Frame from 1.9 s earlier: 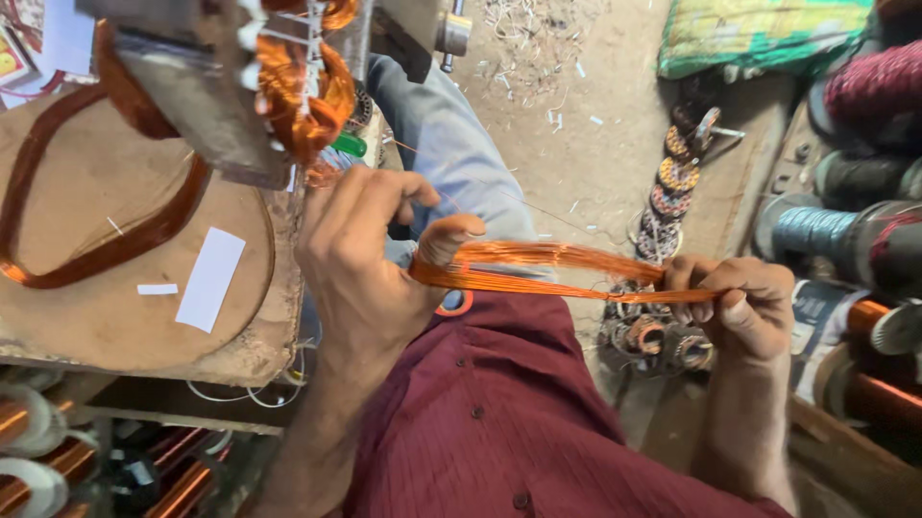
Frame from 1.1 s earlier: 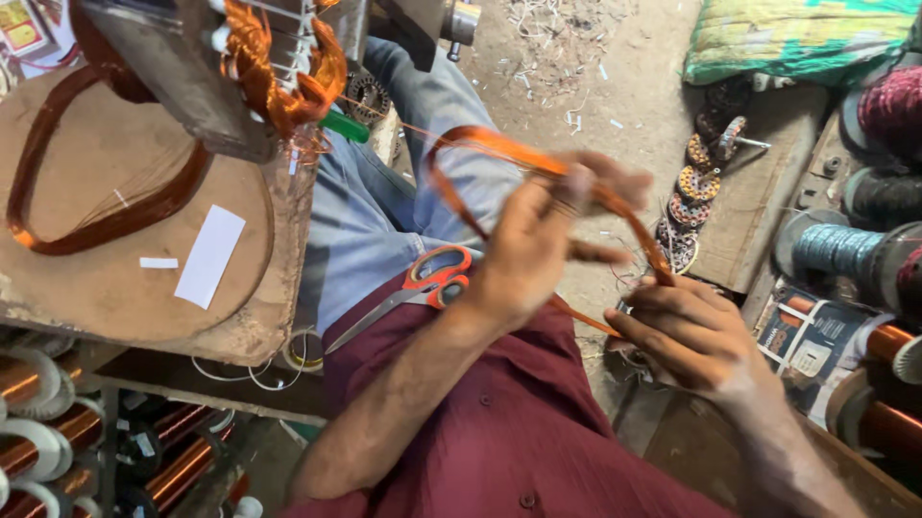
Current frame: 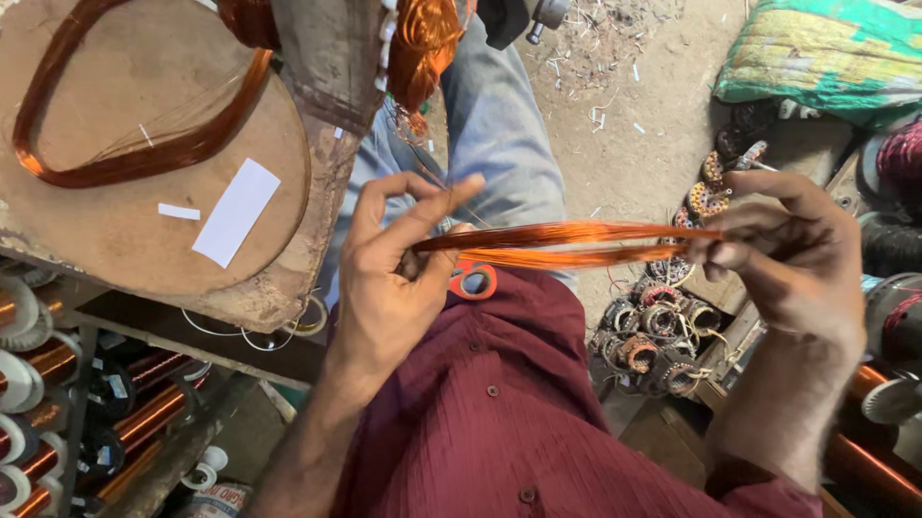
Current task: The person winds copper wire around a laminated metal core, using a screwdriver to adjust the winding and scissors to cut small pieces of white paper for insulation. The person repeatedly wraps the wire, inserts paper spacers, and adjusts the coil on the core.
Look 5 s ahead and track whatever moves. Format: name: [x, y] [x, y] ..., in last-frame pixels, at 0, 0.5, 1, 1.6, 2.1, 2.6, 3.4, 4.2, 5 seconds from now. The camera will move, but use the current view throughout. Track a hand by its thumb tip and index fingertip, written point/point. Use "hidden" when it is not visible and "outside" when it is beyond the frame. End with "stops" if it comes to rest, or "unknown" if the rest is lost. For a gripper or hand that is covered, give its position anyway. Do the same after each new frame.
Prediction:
copper wire coil: [565, 246] [534, 245] [501, 231] [513, 229] [512, 238] [526, 229] [510, 191] [502, 156] [615, 82]
left hand: [452, 245]/[464, 195] [399, 261]/[406, 267] unknown
right hand: [717, 247]/[727, 187] [687, 202]/[686, 162] [666, 182]/[685, 171] [733, 178]/[762, 129] [676, 201]/[701, 175] [679, 182]/[737, 178] [853, 123]/[859, 110] [430, 232]/[427, 176] [544, 99]/[624, 8]

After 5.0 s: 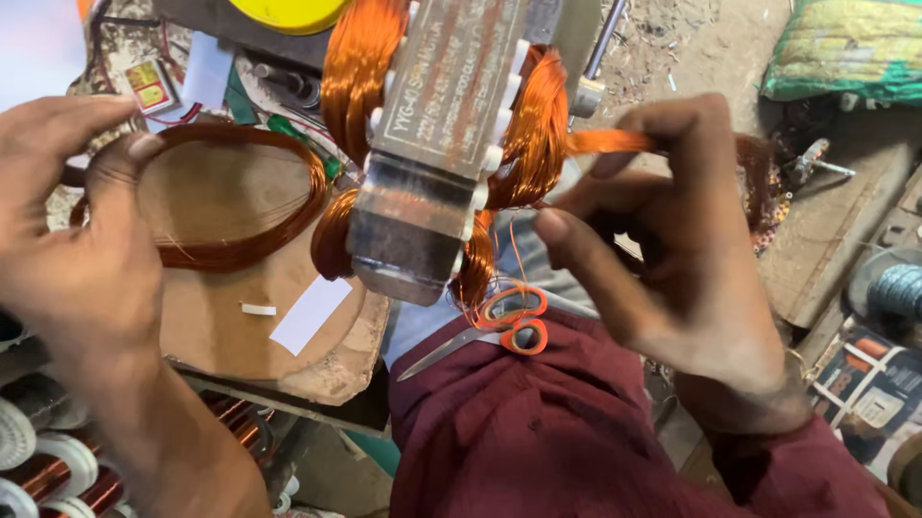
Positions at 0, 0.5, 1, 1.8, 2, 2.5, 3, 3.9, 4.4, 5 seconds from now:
copper wire coil: [627, 165] [663, 172] [683, 135] [640, 132] [651, 120] [640, 133] stops
orange-handled scissors: [486, 331] [486, 331] [486, 331] [486, 331] [486, 331] [467, 326] [512, 320] [406, 311] [294, 309] [294, 309]
white paper strip: [310, 312] [310, 312] [310, 312] [310, 312] [310, 312] [310, 312] [289, 332] [294, 323] stops
small white paper piece: hidden hidden hidden hidden hidden hidden hidden [298, 373] [322, 356] [363, 326]
left hand: [151, 175]/[147, 135] [390, 184]/[374, 176] [364, 160]/[384, 132] [373, 163]/[348, 133] [374, 144]/[347, 125] [295, 341]/[253, 322] [275, 371]/[248, 359] [302, 377]/[281, 351] [316, 381]/[281, 359] [352, 340]/[329, 329]
right hand: [561, 221]/[626, 144] [535, 206]/[567, 117] [534, 209]/[533, 180] [550, 214]/[502, 187] [553, 195]/[497, 164] [509, 319]/[476, 294] [527, 356]/[513, 329] [451, 373]/[437, 346] [351, 347]/[336, 320] [392, 331]/[377, 310]

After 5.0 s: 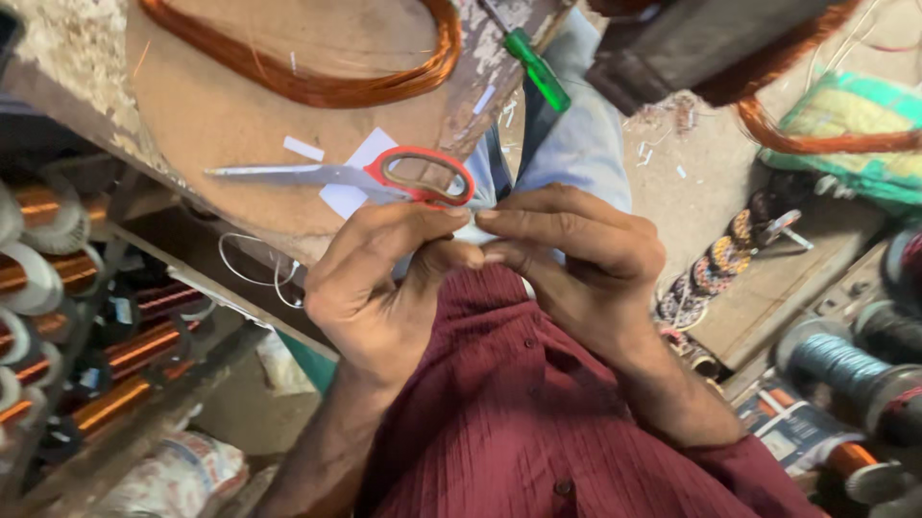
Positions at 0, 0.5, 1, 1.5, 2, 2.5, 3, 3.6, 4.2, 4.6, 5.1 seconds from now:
copper wire coil: [833, 129] [833, 129] [833, 129] [833, 129] [833, 129] [833, 129] [755, 166] [760, 148] [737, 187] [731, 198] [730, 191]
small white paper piece: [474, 230] [569, 264] hidden hidden hidden hidden hidden hidden hidden hidden hidden
left hand: [460, 239]/[444, 216] [508, 226]/[527, 216] outside [609, 6]/outside outside outside [640, 3]/outside [660, 21]/outside [646, 33]/outside [647, 24]/outside [630, 29]/outside
right hand: [489, 250]/[495, 220] [611, 263]/[620, 231] [728, 158]/[773, 127] [702, 185]/[745, 133] [700, 180]/[726, 148] [719, 222]/[766, 176] [748, 150]/[831, 96] [775, 128]/[829, 89] [796, 108]/[859, 59] [770, 128]/[824, 89] [730, 165]/[777, 109]

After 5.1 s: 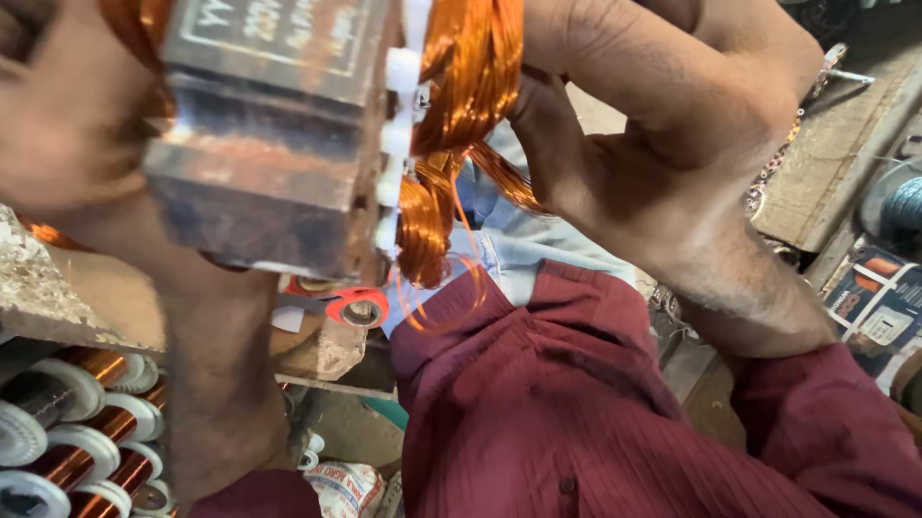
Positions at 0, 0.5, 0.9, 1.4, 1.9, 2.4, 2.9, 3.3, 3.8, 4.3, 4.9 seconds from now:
copper wire coil: [511, 165] [560, 158] stops
orange-handled scissors: [329, 302] [329, 302] [254, 273] [361, 263] [450, 308] [408, 322] [250, 290] [231, 293] stops
white paper strip: [288, 317] [288, 317] [288, 317] [241, 353] [250, 333] [265, 331] [228, 317] stops
small white paper piece: hidden hidden hidden hidden hidden hidden [296, 399] [318, 358] [348, 339] [379, 378] hidden
right hand: [498, 139]/[476, 82] [476, 266]/[424, 226] [377, 270]/[299, 300] [448, 268]/[417, 264] [494, 376]/[471, 326] [450, 392]/[456, 350] [361, 322]/[321, 298] [355, 329]/[348, 299] [384, 323]/[349, 318] [429, 334]/[371, 333] [524, 161]/[508, 123]

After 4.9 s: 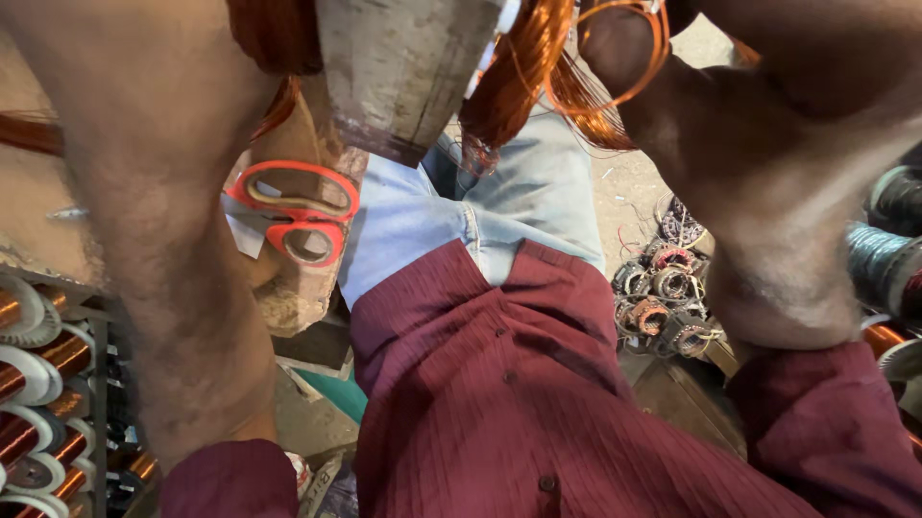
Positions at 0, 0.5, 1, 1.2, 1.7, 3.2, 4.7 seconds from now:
copper wire coil: [612, 94] [612, 94] [604, 94] [591, 95] [608, 87] [609, 111] [636, 46]
left hand: [308, 58]/outside [309, 46]/outside [295, 39]/outside [279, 23]/outside outside [471, 180]/[509, 134] [274, 7]/outside
right hand: [642, 96]/[646, 47] [643, 86]/[657, 34] [600, 61]/[621, 7] [598, 85]/[623, 30] [613, 206]/[645, 165] [669, 236]/[670, 205] [571, 139]/[563, 97]

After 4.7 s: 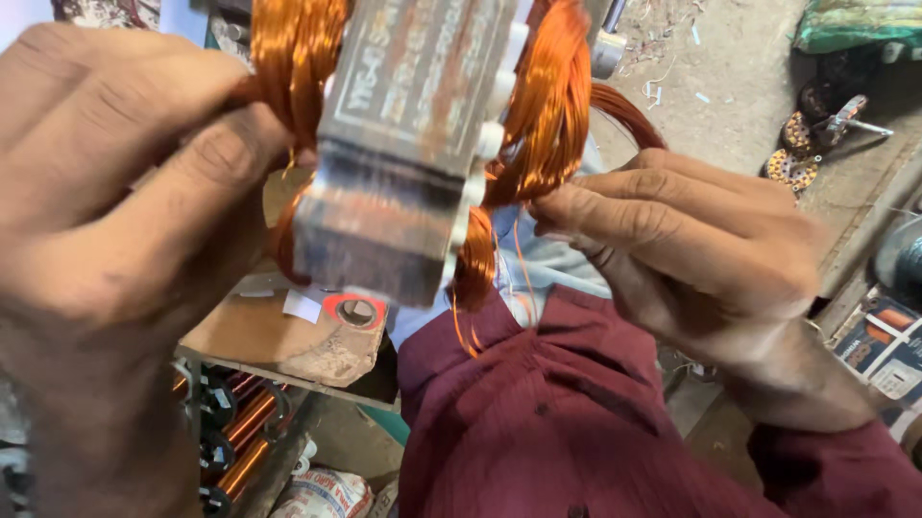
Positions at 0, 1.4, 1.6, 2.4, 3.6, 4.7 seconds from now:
copper wire coil: [605, 144] [615, 184] [599, 170] [546, 186] [530, 210] [576, 197]
left hand: [286, 137]/[272, 98] [343, 162]/[341, 116] [348, 155]/[349, 110] [377, 136]/[369, 78] [354, 112]/[331, 42] [417, 252]/[403, 166]
right hand: [559, 217]/[546, 184] [537, 136]/[575, 82] [579, 121]/[598, 85] [595, 141]/[594, 128] [546, 123]/[586, 102] [732, 177]/[640, 219]

